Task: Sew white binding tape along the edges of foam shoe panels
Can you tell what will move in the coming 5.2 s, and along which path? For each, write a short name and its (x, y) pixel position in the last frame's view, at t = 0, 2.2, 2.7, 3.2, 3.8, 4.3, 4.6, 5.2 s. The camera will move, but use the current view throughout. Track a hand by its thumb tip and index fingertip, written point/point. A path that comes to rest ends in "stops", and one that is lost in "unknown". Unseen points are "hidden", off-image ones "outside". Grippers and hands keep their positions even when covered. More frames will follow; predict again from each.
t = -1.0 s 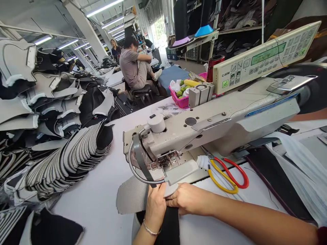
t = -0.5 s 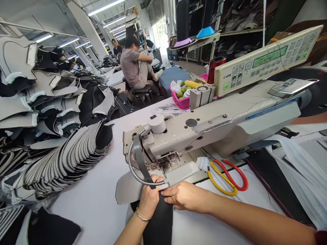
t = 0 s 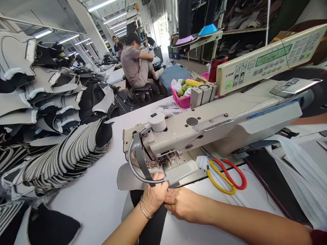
black and grey foam shoe panel: (146, 208) (122, 149) (122, 151) (104, 197) outside outside outside (98, 224)
white binding tape: (202, 163) (202, 163) (202, 163) (202, 163) (202, 163) (175, 219) (169, 232) (176, 209)
right hand: (169, 209)/(169, 212) (134, 186)/(131, 178) (135, 184)/(131, 180) (140, 221)/(133, 199) (240, 198)/(239, 199) outside (169, 218)/(168, 216) (165, 184)/(161, 183)

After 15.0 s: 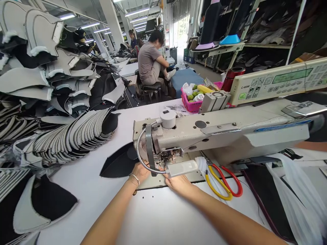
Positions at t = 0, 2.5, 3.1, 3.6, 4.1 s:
black foam shoe panel with grey edge: (43, 202) (8, 233) outside outside (127, 240)
small grey foam piece: hidden outside outside (86, 213) (105, 195)
left hand: (150, 166)/(153, 169) outside unknown
right hand: (168, 177)/(166, 180) (66, 223)/(55, 214) outside (125, 230)/(125, 227) (145, 216)/(139, 205)

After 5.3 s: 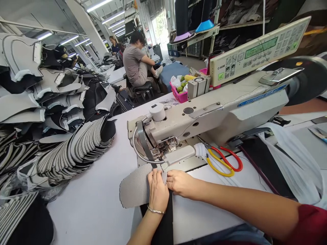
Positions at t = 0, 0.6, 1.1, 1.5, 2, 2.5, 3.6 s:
black foam shoe panel with grey edge: (161, 225) (169, 202) (166, 201) (161, 202) (157, 199) (151, 194) (124, 171)
small grey foam piece: (138, 187) (140, 183) (139, 179) (137, 176) (136, 170) (139, 162) hidden
left hand: (158, 182)/(161, 171) (161, 176)/(165, 167) (160, 171)/(165, 165) (159, 173)/(168, 170) (160, 170)/(167, 167) (162, 166)/(164, 168) (159, 166)/(162, 165)
right hand: (169, 190)/(171, 189) (172, 185)/(172, 185) (171, 184)/(166, 179) (171, 184)/(168, 182) (172, 177)/(169, 179) (170, 178)/(165, 176) (161, 189)/(159, 184)

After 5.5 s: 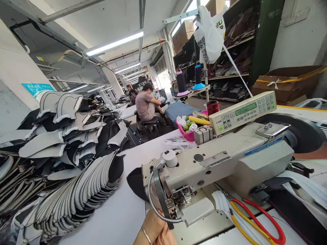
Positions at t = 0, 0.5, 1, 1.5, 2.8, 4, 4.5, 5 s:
black foam shoe panel with grey edge: (137, 182) (137, 184) outside outside outside outside outside outside
small grey foam piece: hidden hidden (138, 239) (140, 239) (132, 225) outside outside (147, 240)
white binding tape: (222, 203) (222, 203) (222, 203) outside outside outside outside outside
right hand: (156, 235)/(152, 227) (154, 229)/(151, 218) unknown

